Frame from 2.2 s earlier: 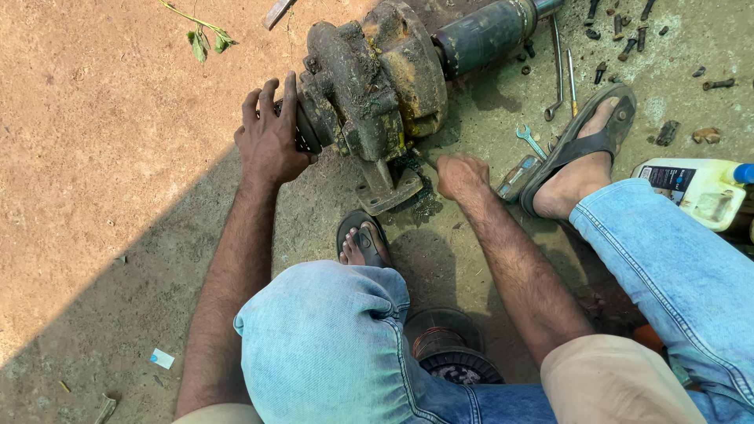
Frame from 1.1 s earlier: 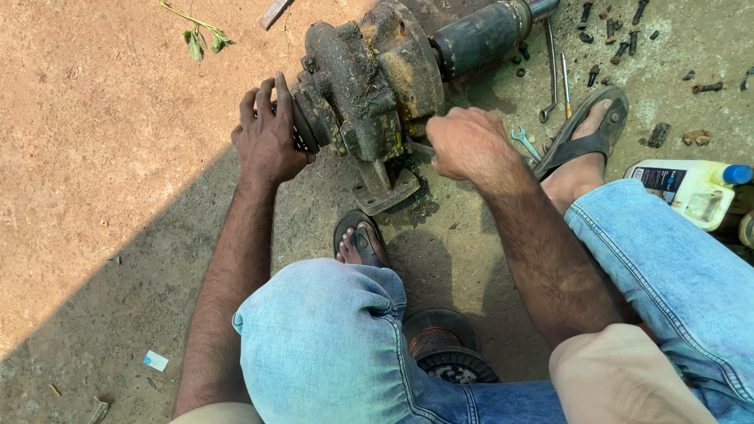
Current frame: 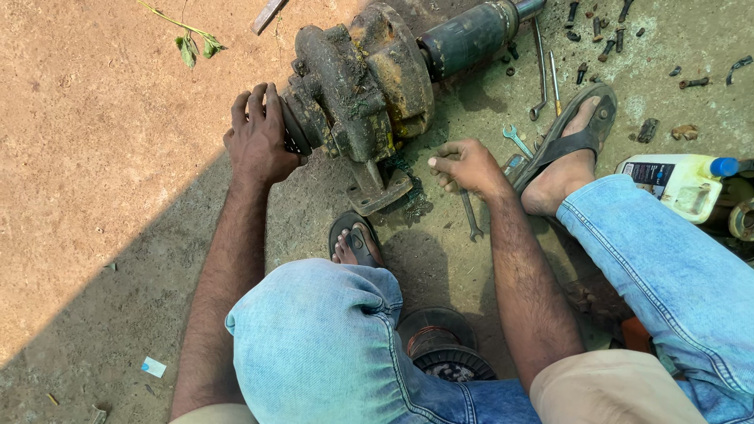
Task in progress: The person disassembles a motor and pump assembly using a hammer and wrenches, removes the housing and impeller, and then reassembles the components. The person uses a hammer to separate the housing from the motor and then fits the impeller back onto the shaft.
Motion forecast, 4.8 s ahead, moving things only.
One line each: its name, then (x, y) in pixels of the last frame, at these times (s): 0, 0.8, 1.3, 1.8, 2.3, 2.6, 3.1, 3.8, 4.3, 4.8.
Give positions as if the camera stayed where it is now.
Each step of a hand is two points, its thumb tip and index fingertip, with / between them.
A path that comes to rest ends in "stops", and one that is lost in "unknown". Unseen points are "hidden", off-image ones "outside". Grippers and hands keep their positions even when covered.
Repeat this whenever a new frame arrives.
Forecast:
right hand: (434, 164)/(439, 159) (397, 142)/(395, 144) (396, 139)/(395, 144) (398, 141)/(395, 142) (399, 142)/(396, 143) (396, 141)/(398, 146) (398, 142)/(396, 142) stops

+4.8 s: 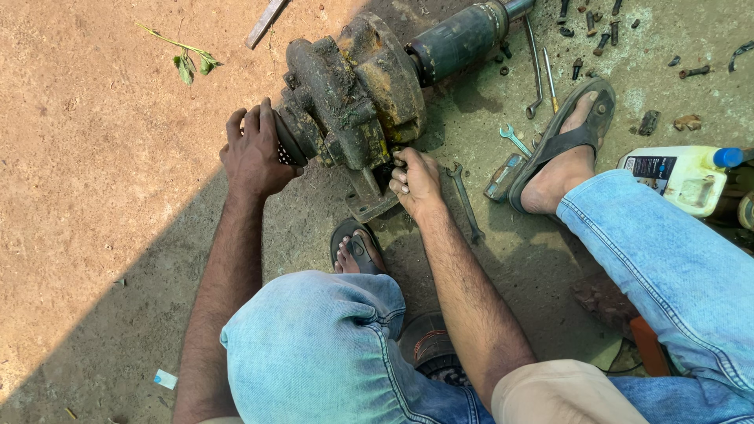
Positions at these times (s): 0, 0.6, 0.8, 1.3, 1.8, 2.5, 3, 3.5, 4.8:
rusty hex bolt: (396, 154) (397, 155) (394, 155) (395, 155) (400, 155) (417, 151) (409, 158) (470, 129) hidden
left hand: (300, 177)/(265, 100) (301, 178)/(265, 102) (302, 178)/(267, 102) (302, 177)/(265, 102) (304, 176)/(267, 101) (300, 173)/(263, 97) (301, 177)/(262, 98) (301, 182)/(264, 105) (300, 166)/(282, 111)
right hand: (399, 153)/(397, 152) (400, 149)/(396, 149) (398, 148)/(393, 146) (398, 149)/(394, 148) (406, 148)/(403, 151) (416, 148)/(415, 145) (407, 165)/(413, 153) (470, 131)/(478, 128) (405, 198)/(402, 167)

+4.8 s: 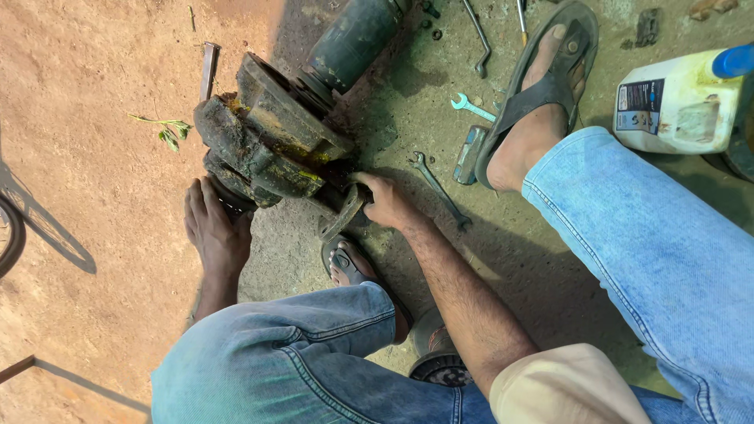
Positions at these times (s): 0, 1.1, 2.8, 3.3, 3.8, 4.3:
rusty pump housing with rotor shaft: (280, 124) (212, 182) (224, 184) (223, 206) (232, 185) (229, 193)
steel-handled hammer with blue head: (474, 157) (474, 157) (474, 157) (474, 157) (498, 138) (437, 123)
left hand: (248, 215)/(203, 180) (284, 264)/(285, 265) (130, 193)/(97, 177) (134, 225)/(101, 198) (140, 199)/(112, 175) (149, 209)/(100, 194)
right hand: (366, 203)/(354, 175) (312, 244)/(312, 212) outside (534, 151)/(545, 121) (538, 156)/(543, 128) (491, 174)/(491, 138)

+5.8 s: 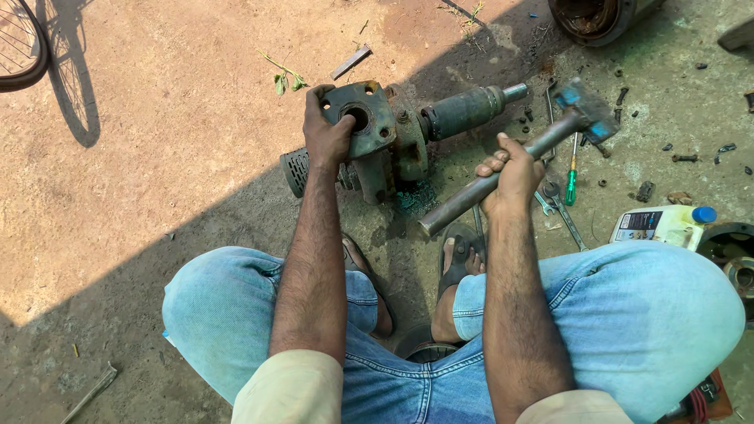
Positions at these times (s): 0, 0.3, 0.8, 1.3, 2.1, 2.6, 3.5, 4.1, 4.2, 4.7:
steel-handled hammer with blue head: (536, 147) (446, 163) (430, 168) (566, 152) (508, 162) (557, 143) (450, 162) (554, 148) (488, 148) (532, 144)
left hand: (348, 120)/(329, 89) (338, 119)/(321, 88) (344, 124)/(326, 91) (334, 123)/(315, 89) stops
right hand: (492, 137)/(502, 144) (421, 175)/(433, 173) (426, 185)/(435, 178) (527, 142)/(536, 151) (470, 165)/(480, 163) (519, 144)/(533, 150) (425, 185)/(436, 177) (510, 148)/(522, 154) (449, 170)/(463, 165) (495, 154)/(508, 156)

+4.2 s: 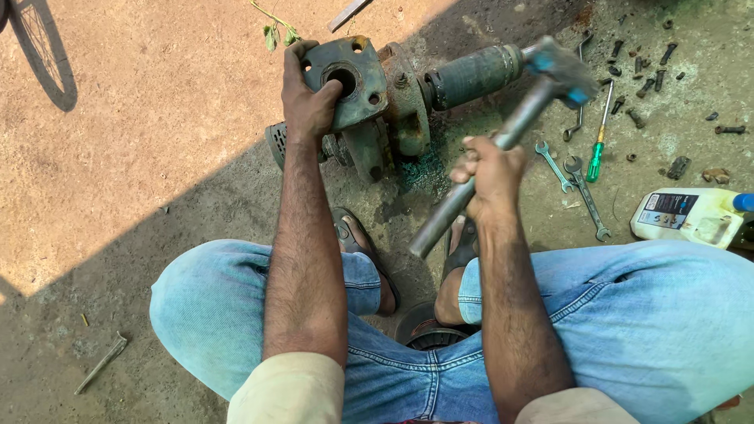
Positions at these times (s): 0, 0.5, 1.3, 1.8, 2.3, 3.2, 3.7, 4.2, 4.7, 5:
rusty pump housing with rotor shaft: (386, 104) (382, 109) (386, 105) (383, 104) (375, 98) (400, 95) (380, 105) (362, 117) stops
steel-handled hammer with blue head: (512, 127) (570, 125) (490, 124) (458, 126) (594, 126) (546, 223) (526, 214) (506, 205) stops
left hand: (334, 92)/(312, 47) (332, 93)/(311, 52) (331, 90)/(308, 48) (329, 89)/(306, 46) (326, 74)/(306, 35) (346, 80)/(331, 40) (332, 77)/(286, 49) (346, 88)/(317, 70) (276, 152)/(286, 148) (282, 150)/(292, 140)
right hand: (463, 146)/(479, 140) (516, 127)/(531, 130) (446, 149)/(464, 142) (421, 158)/(439, 146) (569, 129)/(570, 102) (543, 258)/(567, 230) (583, 42)/(592, 18) (357, 89)/(347, 36) (350, 85)/(345, 42) (357, 86)/(356, 49)

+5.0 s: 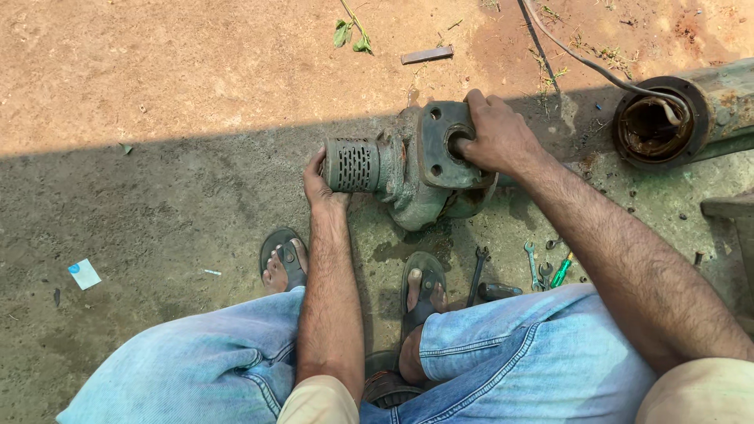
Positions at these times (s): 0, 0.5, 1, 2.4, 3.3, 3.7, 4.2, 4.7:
rusty pump housing with rotor shaft: (434, 163) (435, 160) (430, 173) (483, 189) (484, 180) (488, 175) (485, 172) (474, 177)
steel-handled hammer with blue head: (500, 292) (500, 292) (500, 292) (496, 347) outside (526, 312) (472, 301) (449, 300)
left hand: (317, 145)/(330, 139) (325, 147)/(328, 138) (317, 148)/(322, 142) (467, 137)/(478, 101) (484, 131)/(455, 74) (481, 119)/(470, 80) (481, 117)/(468, 83) (470, 123)/(459, 85)
right hand: (460, 142)/(476, 107) (489, 142)/(496, 106) (471, 165)/(490, 129) (486, 362)/(503, 354) outside (524, 291)/(519, 292) (465, 289)/(462, 286) (444, 297)/(444, 296)

